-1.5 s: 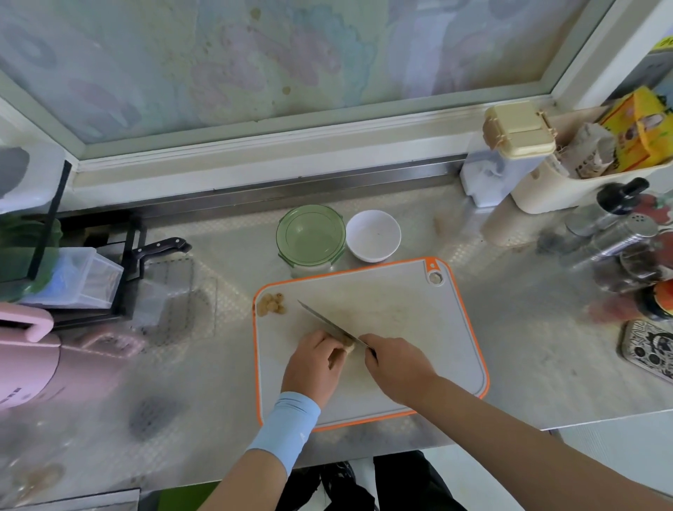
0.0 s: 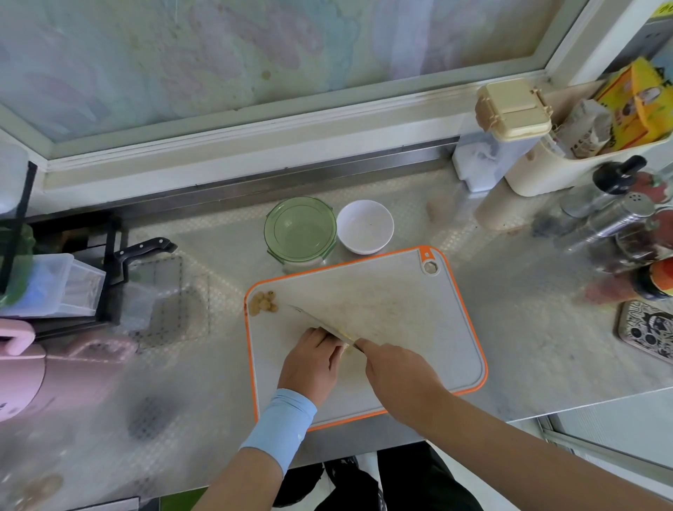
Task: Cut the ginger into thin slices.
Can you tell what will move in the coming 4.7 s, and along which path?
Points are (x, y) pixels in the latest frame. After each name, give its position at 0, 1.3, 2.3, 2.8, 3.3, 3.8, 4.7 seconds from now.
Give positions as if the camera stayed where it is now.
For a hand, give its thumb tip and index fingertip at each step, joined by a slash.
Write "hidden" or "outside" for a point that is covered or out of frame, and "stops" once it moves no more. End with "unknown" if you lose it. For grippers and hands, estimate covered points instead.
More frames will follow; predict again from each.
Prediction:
right hand: (379, 357)/(358, 343) (366, 344)/(358, 341) (386, 366)/(367, 347) (374, 354)/(353, 335) (359, 342)/(364, 346) (376, 358)/(377, 363) (359, 344)/(359, 344)

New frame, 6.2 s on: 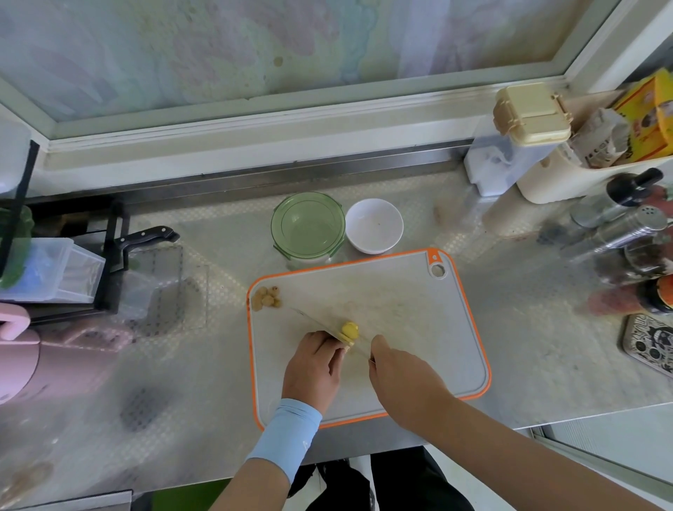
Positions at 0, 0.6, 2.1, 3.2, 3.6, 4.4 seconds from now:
kitchen knife: (333, 333) (329, 331) (333, 338) (329, 333) (322, 326) (336, 343)
right hand: (378, 358)/(382, 364) (370, 351)/(374, 354) (396, 382)/(370, 354) (389, 369)/(366, 346) (359, 344)/(357, 326) (400, 384)/(392, 375)

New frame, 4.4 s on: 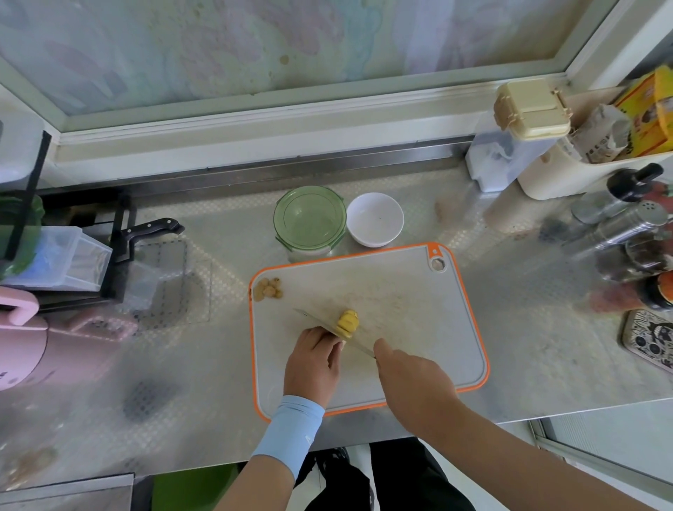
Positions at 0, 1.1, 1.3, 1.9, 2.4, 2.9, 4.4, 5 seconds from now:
kitchen knife: (335, 332) (337, 330) (338, 331) (325, 319) (333, 331) (339, 334) (325, 323) (324, 317)
right hand: (398, 373)/(390, 364) (393, 362)/(383, 352) (395, 363)/(387, 355) (364, 339)/(359, 317) (389, 358)/(386, 356) (394, 363)/(393, 361) (373, 347)/(363, 324) (367, 336)/(365, 327)

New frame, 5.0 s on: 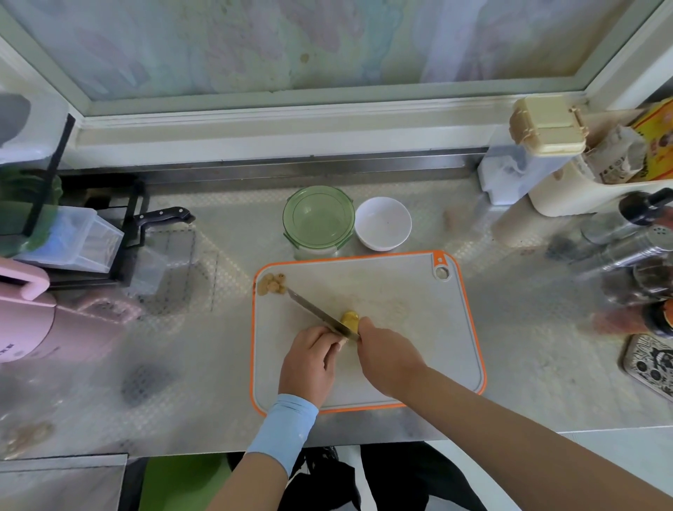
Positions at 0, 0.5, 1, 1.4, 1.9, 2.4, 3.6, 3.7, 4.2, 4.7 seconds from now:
kitchen knife: (325, 316) (330, 328) (334, 332) (333, 331) (336, 333) (324, 320) (337, 336) (337, 335) (335, 332) (329, 327)
right hand: (366, 338)/(364, 329) (384, 361)/(377, 354) (389, 363)/(383, 356) (389, 364)/(378, 354) (390, 365)/(380, 351) (366, 342)/(358, 318) (391, 370)/(388, 365) (392, 369)/(387, 365) (385, 365)/(382, 359) (373, 356)/(366, 345)

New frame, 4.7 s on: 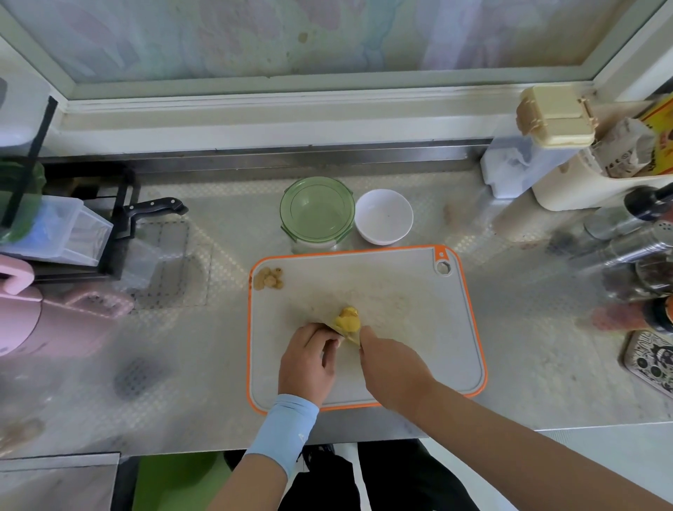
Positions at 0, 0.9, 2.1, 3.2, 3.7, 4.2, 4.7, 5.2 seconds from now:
right hand: (373, 354)/(366, 342) (386, 362)/(380, 358) (365, 346)/(357, 316) (383, 364)/(376, 354) (383, 364)/(375, 349) (376, 358)/(365, 336) (370, 352)/(362, 330) (366, 349)/(360, 325)

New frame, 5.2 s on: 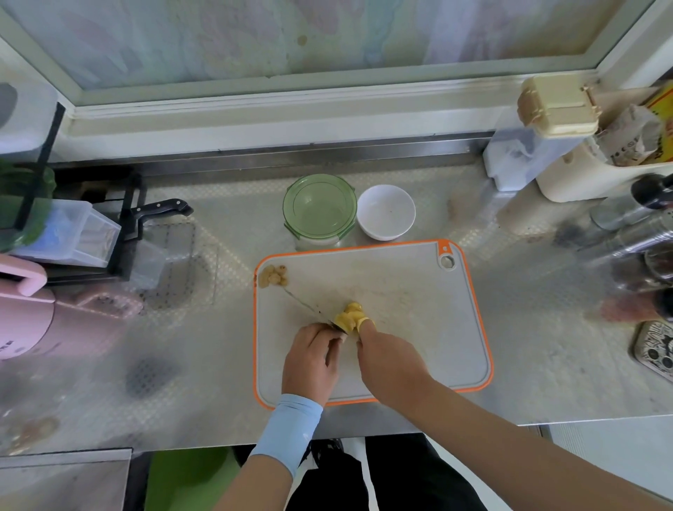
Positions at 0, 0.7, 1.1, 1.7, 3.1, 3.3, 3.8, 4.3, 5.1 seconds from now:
kitchen knife: (325, 318) (334, 329) (332, 327) (332, 326) (334, 332) (334, 332) (334, 329) (320, 315) (330, 332)
right hand: (371, 344)/(364, 320) (389, 363)/(385, 357) (385, 356)/(375, 340) (382, 353)/(374, 336) (387, 366)/(385, 360) (387, 365)/(383, 359) (383, 357)/(377, 346) (365, 337)/(359, 305) (385, 360)/(378, 346)

